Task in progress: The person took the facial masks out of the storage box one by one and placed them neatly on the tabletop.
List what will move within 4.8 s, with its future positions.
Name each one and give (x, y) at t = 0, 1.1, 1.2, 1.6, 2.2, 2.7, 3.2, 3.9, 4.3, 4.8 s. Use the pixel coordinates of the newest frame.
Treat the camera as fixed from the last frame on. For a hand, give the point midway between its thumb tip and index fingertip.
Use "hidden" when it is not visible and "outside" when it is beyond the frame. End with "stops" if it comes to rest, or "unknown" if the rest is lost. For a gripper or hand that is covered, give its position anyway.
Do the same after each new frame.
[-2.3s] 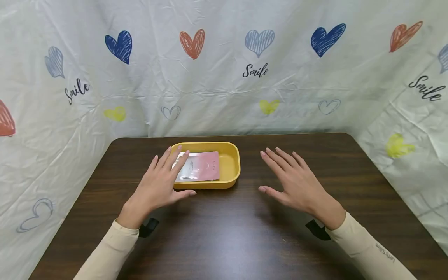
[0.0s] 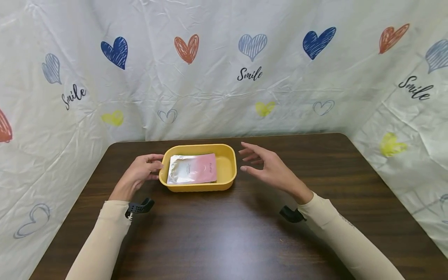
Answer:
right hand: (247, 158) (223, 153) (222, 152) (214, 152) (208, 155) (215, 155) (217, 159) (209, 163) (209, 161) (212, 156)

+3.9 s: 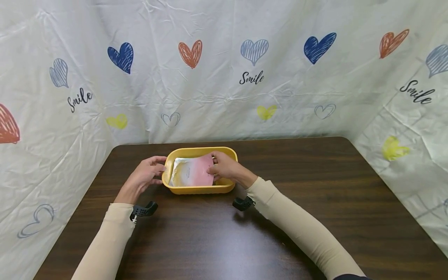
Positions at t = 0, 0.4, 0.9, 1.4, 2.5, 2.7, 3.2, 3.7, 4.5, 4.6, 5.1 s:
pink and silver facial mask packet: (193, 171) (193, 169) (195, 167) (204, 159) (233, 151) (237, 150) (246, 149) (259, 146) (264, 157) stops
right hand: (211, 166) (211, 163) (214, 159) (224, 153) (255, 143) (260, 143) (271, 142) (283, 141) (286, 149) (285, 150) (288, 153)

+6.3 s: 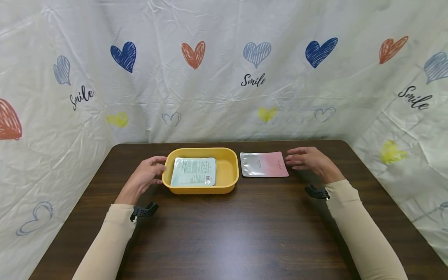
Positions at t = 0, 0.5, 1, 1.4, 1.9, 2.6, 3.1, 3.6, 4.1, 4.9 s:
right hand: (295, 155) (287, 152) (271, 150) (260, 147) (248, 147) (236, 148) (227, 152) (218, 157) (213, 160) (216, 155)

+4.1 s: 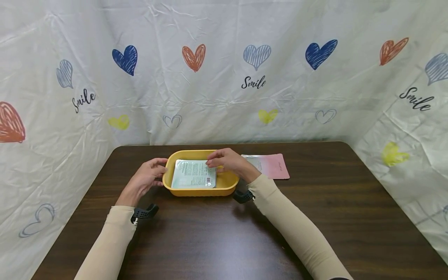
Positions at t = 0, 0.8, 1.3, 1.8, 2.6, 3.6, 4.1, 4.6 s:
mint green facial mask packet: (195, 173) (192, 172) (192, 172) (192, 172) (192, 172) (196, 168) (207, 163) (220, 161)
right hand: (213, 162) (216, 157) (217, 157) (215, 161) (210, 169) (216, 162) (227, 157) (241, 155)

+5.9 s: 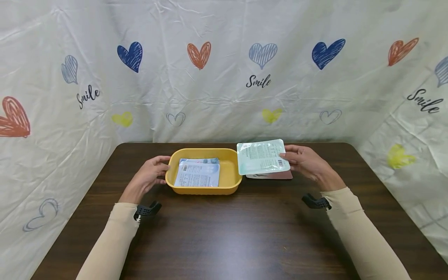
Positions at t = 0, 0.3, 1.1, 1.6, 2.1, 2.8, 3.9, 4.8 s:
mint green facial mask packet: (262, 157) (270, 156) (293, 159) (305, 160) (312, 161) (312, 165) (314, 168) (314, 168)
right hand: (286, 152) (293, 152) (318, 155) (333, 156) (341, 158) (340, 161) (331, 158) (287, 150)

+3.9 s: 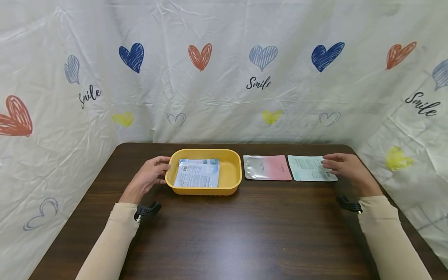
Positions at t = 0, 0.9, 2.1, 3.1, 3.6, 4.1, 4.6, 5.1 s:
right hand: (330, 159) (286, 151) (242, 152) (220, 156) (215, 159) (216, 161) (216, 165) (214, 170)

